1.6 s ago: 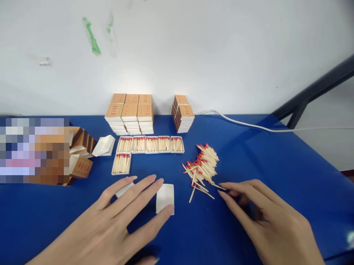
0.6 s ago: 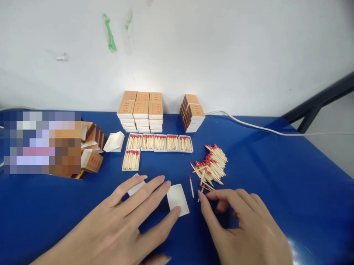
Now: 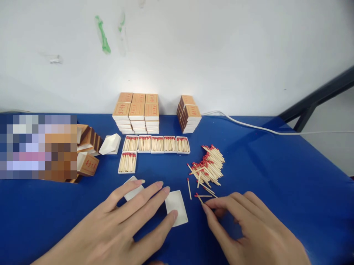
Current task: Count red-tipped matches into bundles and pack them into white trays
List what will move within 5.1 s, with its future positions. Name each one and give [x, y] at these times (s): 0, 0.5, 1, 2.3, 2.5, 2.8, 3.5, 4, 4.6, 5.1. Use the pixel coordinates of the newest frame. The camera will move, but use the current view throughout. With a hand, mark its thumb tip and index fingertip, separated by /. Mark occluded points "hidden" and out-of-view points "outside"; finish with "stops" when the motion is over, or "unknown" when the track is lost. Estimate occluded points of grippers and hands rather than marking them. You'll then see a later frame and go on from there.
empty white tray: [176, 208] [177, 210] [178, 210] [178, 210] [179, 213] [175, 220] [164, 209] stops
red-tipped match: [200, 200] [191, 184] [190, 185] [184, 184] [184, 188] stops
red-tipped match: hidden hidden hidden hidden [193, 181] [190, 185] [186, 188] stops
left hand: [167, 255]/[175, 215] [169, 256]/[177, 211] [160, 256]/[177, 225] [156, 260]/[175, 229] [153, 251]/[174, 227] [151, 253]/[167, 227] [150, 227]/[160, 222] [152, 226]/[164, 217] [150, 226]/[166, 219] [152, 233]/[167, 220]
right hand: [209, 204]/[212, 213] [203, 182]/[203, 199] [206, 185]/[204, 194] [191, 179]/[194, 193] [199, 182]/[202, 195] [200, 190]/[203, 199] [196, 165]/[198, 170] [191, 171]/[193, 175] [190, 170]/[193, 175] [184, 175]/[193, 186]

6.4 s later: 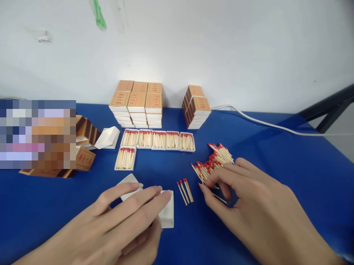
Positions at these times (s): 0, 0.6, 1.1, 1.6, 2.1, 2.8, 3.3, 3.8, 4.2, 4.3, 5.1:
red-tipped match: [202, 181] [192, 184] [191, 189] [191, 189] [191, 189] hidden hidden hidden hidden hidden hidden
red-tipped match: hidden hidden hidden hidden hidden [205, 197] [193, 189] [191, 188] hidden hidden hidden
red-tipped match: hidden hidden hidden hidden hidden hidden hidden [195, 168] [193, 168] [192, 168] [192, 181]
left hand: [146, 242]/[163, 222] [145, 239]/[160, 224] [145, 236]/[160, 223] [148, 236]/[163, 220] [148, 235]/[160, 224] [146, 235]/[161, 223] [142, 246]/[159, 225] [148, 247]/[160, 219] [141, 234]/[161, 223] [145, 232]/[159, 222] [149, 227]/[160, 221]
right hand: [214, 183]/[215, 195] [204, 185]/[204, 196] [216, 179]/[209, 190] [209, 176]/[205, 187] [200, 171]/[205, 185] [216, 193]/[215, 202] [199, 178]/[201, 190] [205, 168]/[201, 176] [197, 164]/[196, 168] [197, 164]/[196, 169] [200, 173]/[201, 185]

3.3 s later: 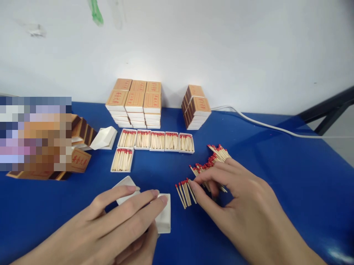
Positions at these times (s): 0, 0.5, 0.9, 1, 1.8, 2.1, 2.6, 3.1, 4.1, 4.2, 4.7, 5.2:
red-tipped match: hidden [194, 170] [192, 170] [191, 170] [191, 183] [192, 190] [192, 190] hidden hidden hidden hidden hidden
red-tipped match: hidden hidden hidden hidden hidden hidden hidden hidden [195, 180] [193, 180] [192, 189] hidden
left hand: [139, 251]/[157, 229] [145, 252]/[158, 223] [138, 238]/[158, 227] [142, 237]/[157, 226] [146, 231]/[157, 225] [146, 233]/[158, 227] [145, 232]/[157, 226] [144, 238]/[155, 227] [141, 238]/[161, 228] [141, 240]/[160, 228] [143, 238]/[162, 228] [144, 236]/[159, 226]
right hand: [198, 181]/[200, 193] [204, 171]/[200, 179] [196, 166]/[195, 171] [196, 166]/[195, 171] [199, 175]/[200, 188] [205, 173]/[207, 186] [209, 172]/[209, 186] [191, 175]/[192, 186] [217, 183]/[211, 190] [213, 185]/[209, 191] [202, 184]/[205, 193] [194, 180]/[203, 193]

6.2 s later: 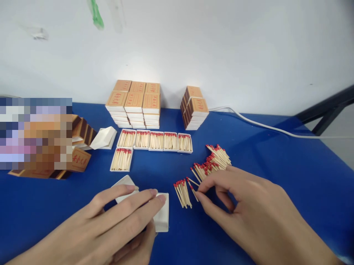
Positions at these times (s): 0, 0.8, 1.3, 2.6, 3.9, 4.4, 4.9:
red-tipped match: hidden hidden hidden hidden [197, 173] [189, 182] [192, 184]
left hand: [146, 236]/[158, 227] [141, 244]/[155, 226] [142, 237]/[156, 225] [145, 232]/[155, 227] [144, 232]/[155, 225] [141, 239]/[158, 224] [144, 246]/[157, 225]
right hand: [207, 192]/[204, 195] [197, 182]/[198, 193] [202, 177]/[202, 191] [203, 186]/[199, 192] [214, 176]/[202, 178] [206, 181]/[202, 189] [226, 187]/[231, 187]

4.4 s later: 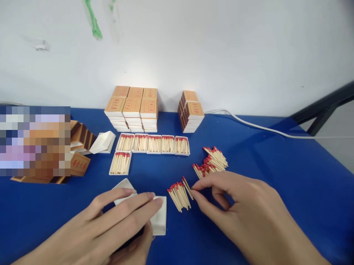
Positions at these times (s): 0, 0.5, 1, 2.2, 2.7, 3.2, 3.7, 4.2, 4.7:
red-tipped match: hidden hidden [214, 189] [207, 193] [207, 193] [208, 191] [191, 193] hidden hidden
left hand: [140, 242]/[156, 227] [143, 249]/[156, 228] [141, 248]/[153, 227] [145, 240]/[157, 230] [144, 238]/[158, 229] [144, 236]/[157, 230] [143, 243]/[156, 232] [142, 251]/[156, 233] [142, 244]/[154, 233]
right hand: [203, 184]/[199, 191] [223, 189]/[228, 189] [223, 190]/[229, 191] [216, 191]/[225, 197] [217, 191]/[219, 190] [220, 193]/[222, 201] [202, 198]/[204, 206] [198, 185]/[201, 199] [190, 193]/[179, 183]

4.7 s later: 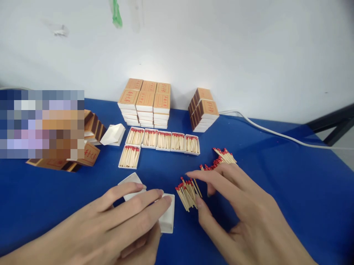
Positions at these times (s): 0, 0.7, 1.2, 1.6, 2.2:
left hand: [147, 238]/[160, 228] [147, 233]/[160, 229] [151, 230]/[160, 227] [146, 233]/[157, 225] [151, 224]/[161, 226]
right hand: [200, 192]/[188, 181] [208, 207]/[187, 188] [212, 183]/[203, 173] [216, 170]/[210, 175] [207, 171]/[204, 172]

